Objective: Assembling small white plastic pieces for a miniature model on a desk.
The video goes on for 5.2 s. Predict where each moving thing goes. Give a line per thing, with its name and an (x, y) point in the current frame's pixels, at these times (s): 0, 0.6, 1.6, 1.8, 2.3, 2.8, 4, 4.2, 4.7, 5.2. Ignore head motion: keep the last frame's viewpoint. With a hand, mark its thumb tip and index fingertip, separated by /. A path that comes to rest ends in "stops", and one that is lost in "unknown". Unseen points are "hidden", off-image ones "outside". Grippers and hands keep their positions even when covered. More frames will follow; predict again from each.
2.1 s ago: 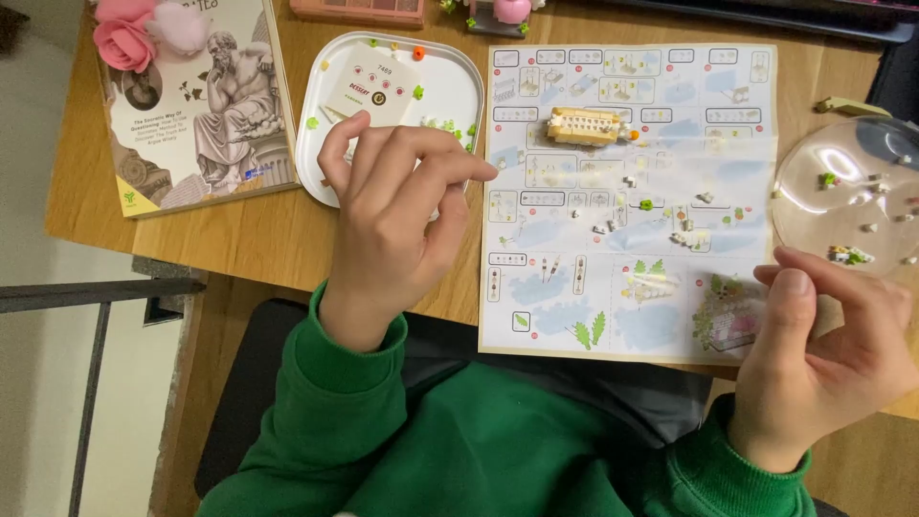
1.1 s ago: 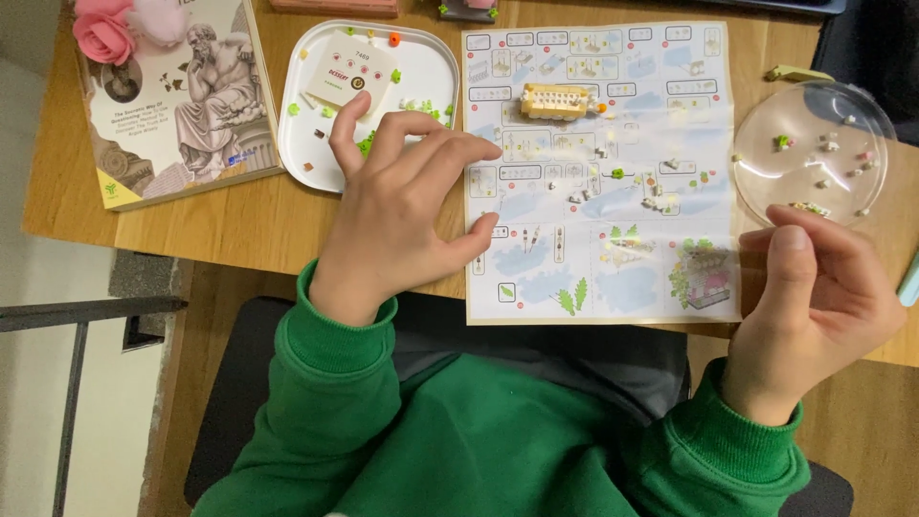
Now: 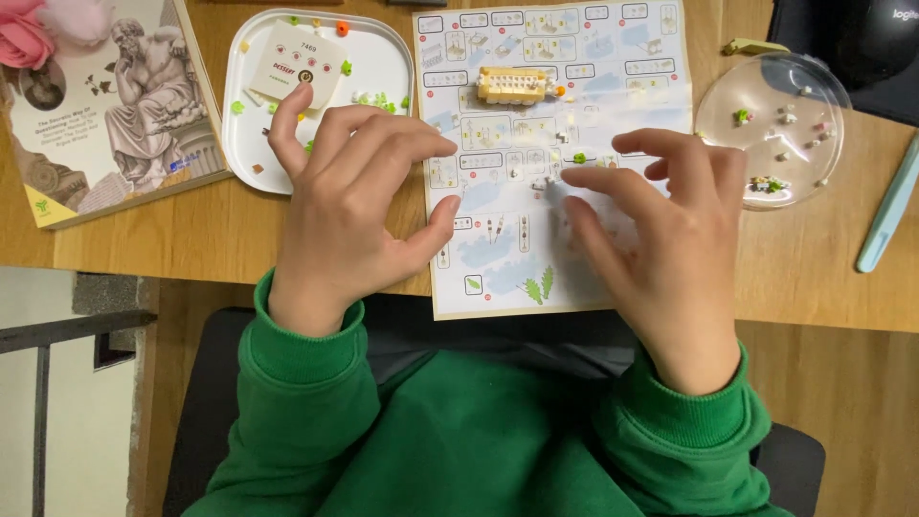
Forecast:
small white plastic brick: (538, 185) (531, 187) (598, 196) (602, 201) (585, 210) (567, 233) (548, 231) (548, 233) (553, 239) (559, 243)
small white plastic brick: (514, 172) (514, 172) (514, 172) (514, 172) (519, 177) (558, 237) (542, 232) (542, 233) (549, 240) (555, 242)
left hand: (457, 192)/(444, 155) (368, 159)/(419, 131) (425, 154)/(448, 125) (464, 180)/(483, 152) (512, 174)/(504, 175) (542, 241)/(550, 232) (525, 228)/(524, 216) (525, 230)/(526, 218) (535, 232)/(537, 232) (528, 247)/(542, 235)
right hand: (575, 191)/(572, 174) (539, 193)/(541, 175) (602, 201)/(615, 186) (612, 199)/(634, 176) (588, 211)/(610, 183) (569, 233)/(598, 229) (551, 240)/(599, 245) (548, 242)/(592, 246) (554, 245)/(592, 223) (551, 243)/(607, 218)

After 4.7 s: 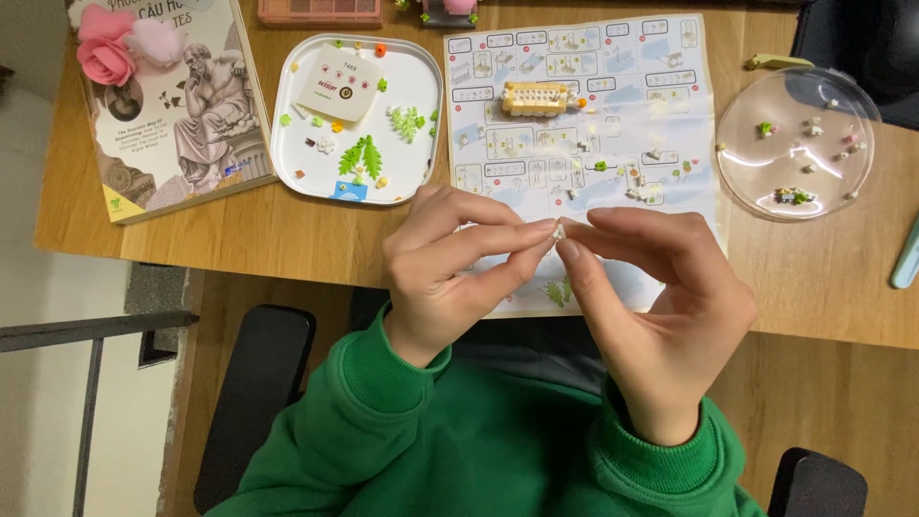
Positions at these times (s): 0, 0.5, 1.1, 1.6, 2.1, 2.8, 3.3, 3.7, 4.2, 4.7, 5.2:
small white plastic brick: (560, 231) (565, 235) (558, 235) (543, 240) (519, 245) (497, 272) (508, 284) (503, 281) (525, 286) (626, 263) (662, 232)
small white plastic brick: (557, 233) (563, 235) (556, 236) (539, 241) (515, 247) (493, 272) (503, 286) (498, 281) (523, 286) (624, 263) (663, 233)
left hand: (548, 229)/(548, 228) (539, 242)/(553, 231) (539, 241)/(548, 230) (524, 243)/(531, 235) (502, 248)/(504, 240) (480, 276)/(486, 267) (501, 281)/(503, 275) (492, 273)/(496, 268) (503, 283)/(507, 270) (540, 196)/(567, 179) (591, 198)/(627, 178)
right hand: (565, 241)/(601, 221) (563, 241)/(617, 216) (559, 242)/(612, 215) (547, 243)/(601, 231) (524, 255)/(592, 251) (507, 278)/(548, 313) (519, 287)/(575, 259) (505, 287)/(507, 278) (525, 291)/(516, 282) (619, 266)/(619, 260) (663, 240)/(665, 229)

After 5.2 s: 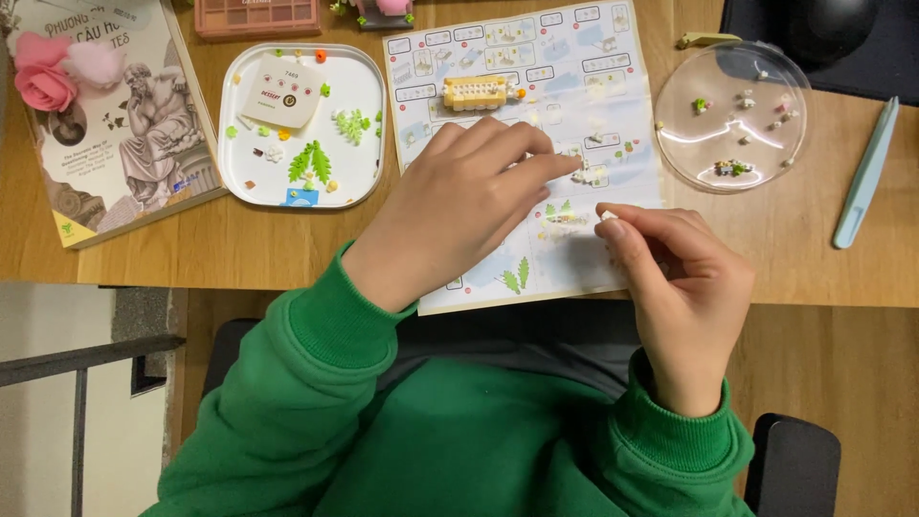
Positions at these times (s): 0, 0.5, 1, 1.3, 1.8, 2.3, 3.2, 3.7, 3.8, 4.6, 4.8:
small white plastic brick: (607, 215) (615, 205) (554, 240) (481, 266) (447, 278) (456, 283) (460, 278) (461, 289) (461, 290) (466, 296) (457, 300)
small white plastic brick: (606, 215) (614, 205) (551, 240) (478, 266) (445, 278) (453, 283) (458, 278) (459, 289) (460, 290) (464, 297) (454, 299)
tiny white plastic piece: (582, 175) (523, 200) (459, 228) (408, 241) (425, 269) (450, 281) (458, 274) (460, 285) (461, 285) (463, 292) (456, 294)
left hand: (537, 187)/(568, 165) (551, 144)/(562, 167) (449, 232)/(445, 243) (391, 247)/(404, 229) (418, 278)/(422, 268) (443, 293)/(446, 279) (440, 278)/(457, 270) (448, 289)/(460, 281) (448, 287)/(460, 282) (444, 300)/(449, 297) (440, 299)/(445, 298)
right hand: (609, 223)/(609, 212) (620, 211)/(619, 198) (558, 241)/(552, 231) (485, 268)/(478, 268) (454, 279)/(446, 275) (463, 281)/(459, 284) (465, 275)/(472, 276) (468, 288)/(473, 278) (464, 291)/(472, 288) (467, 296)/(478, 292) (462, 300)/(474, 305)

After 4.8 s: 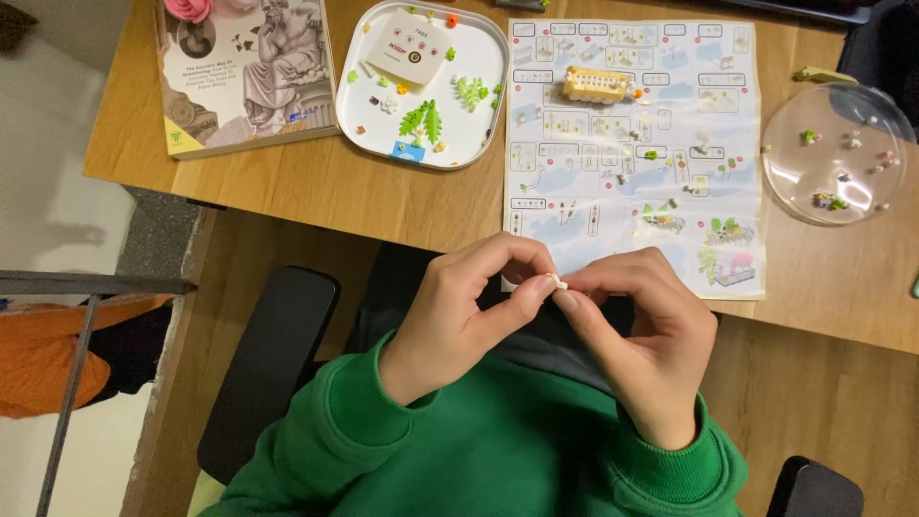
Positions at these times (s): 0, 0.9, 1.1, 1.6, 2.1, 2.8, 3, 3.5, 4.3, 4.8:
small white plastic brick: (560, 284) (493, 193) (463, 175) (483, 206) (512, 251) (506, 94) (508, 99) (501, 92) stops
small white plastic brick: (557, 283) (491, 193) (461, 175) (482, 206) (512, 251) (506, 94) (508, 99) (501, 92) stops
tiny white plastic piece: (554, 280) (489, 192) (460, 173) hidden hidden (505, 94) (507, 98) (500, 90) stops
left hand: (549, 279)/(550, 280) (489, 198)/(498, 194) (464, 175)/(473, 179) (461, 293)/(472, 321) (520, 251)/(523, 254) (502, 100)/(503, 86) (507, 104)/(500, 95) (498, 98)/(491, 91) (497, 96)/(488, 93) (490, 96)/(485, 94)
right hand: (560, 286)/(572, 293) (637, 244)/(629, 240) (690, 232)/(682, 227) (736, 227)/(727, 222) (728, 222)/(725, 217) (702, 200)/(701, 189) (711, 199)/(703, 189) (700, 204)/(702, 194) (728, 198)/(728, 194) (792, 210)/(787, 200)

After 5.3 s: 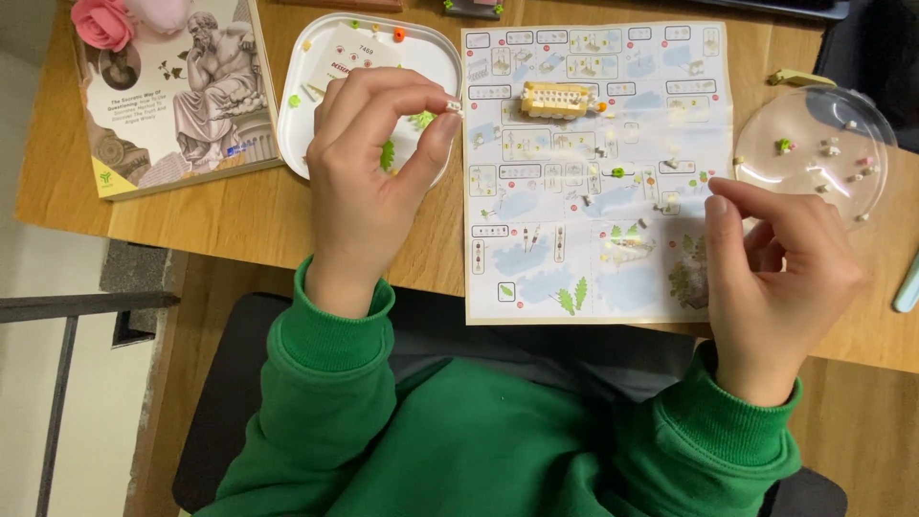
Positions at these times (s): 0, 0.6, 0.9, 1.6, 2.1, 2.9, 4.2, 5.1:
small white plastic brick: (454, 106) (431, 107) (440, 115) (443, 116) (459, 131) (549, 259) (539, 262) (521, 204)
small white plastic brick: (454, 106) (431, 107) (440, 115) (443, 116) (459, 131) (549, 259) (539, 262) (521, 204)
tiny white plastic piece: (452, 105) (430, 105) (439, 113) (441, 114) (458, 130) (547, 257) (537, 262) (521, 204)
left hand: (448, 115)/(446, 111) (422, 114)/(429, 113) (430, 121)/(435, 118) (428, 119)/(435, 128) (443, 129)/(453, 128) (542, 259)/(533, 242) (534, 272)/(541, 248) (516, 210)/(515, 201)
right hand: (724, 190)/(718, 184) (720, 197)/(713, 194) (720, 202)/(710, 195) (715, 207)/(707, 200) (771, 211)/(762, 208) (558, 256)/(563, 254) (549, 261)/(551, 258) (677, 209)/(680, 194)

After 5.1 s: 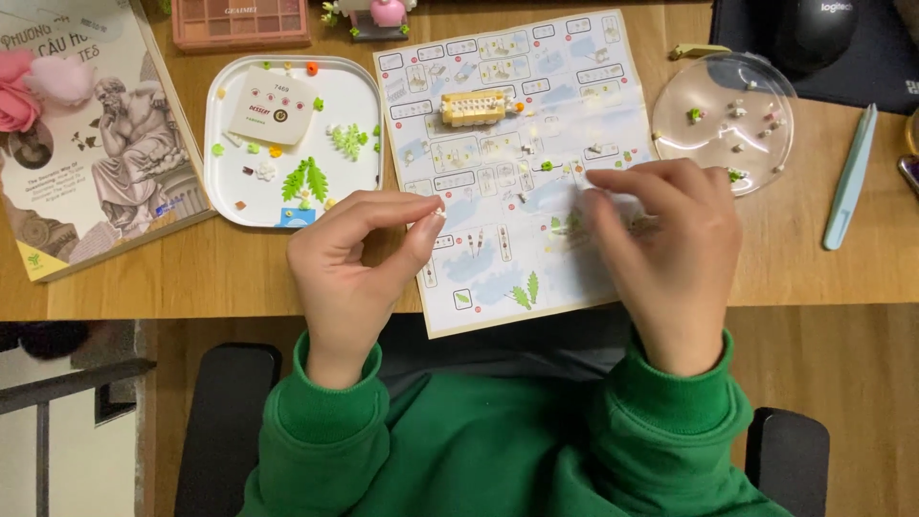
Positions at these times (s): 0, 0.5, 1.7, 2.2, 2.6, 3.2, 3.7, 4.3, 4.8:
small white plastic brick: (439, 213) (436, 203) (461, 288) (464, 299) (471, 314) (473, 314) (470, 310) stops
small white plastic brick: (439, 213) (436, 203) (461, 288) (464, 299) (471, 314) (473, 314) (470, 310) stops
tiny white plastic piece: (439, 213) (436, 203) (460, 287) (462, 298) (469, 313) (471, 314) (468, 310) (465, 308) (462, 306)
small white studded piece: (595, 148) (594, 154) (499, 266) (490, 294) (488, 315) (482, 312) (480, 306) (474, 311) (471, 306)
left hand: (436, 219)/(434, 211) (432, 211)/(431, 194) (460, 296)/(459, 272) (459, 310)/(463, 277) (461, 323)/(472, 287) (455, 315)/(464, 270) (451, 309)/(459, 272) (456, 312)/(456, 285) (457, 316)/(460, 290)
right hand: (594, 191)/(594, 176) (623, 150)/(608, 147) (500, 271)/(501, 258) (487, 302)/(488, 287) (487, 327)/(486, 301) (476, 318)/(474, 294) (474, 307)/(473, 294) (471, 308)/(470, 292) (471, 308)/(479, 296)

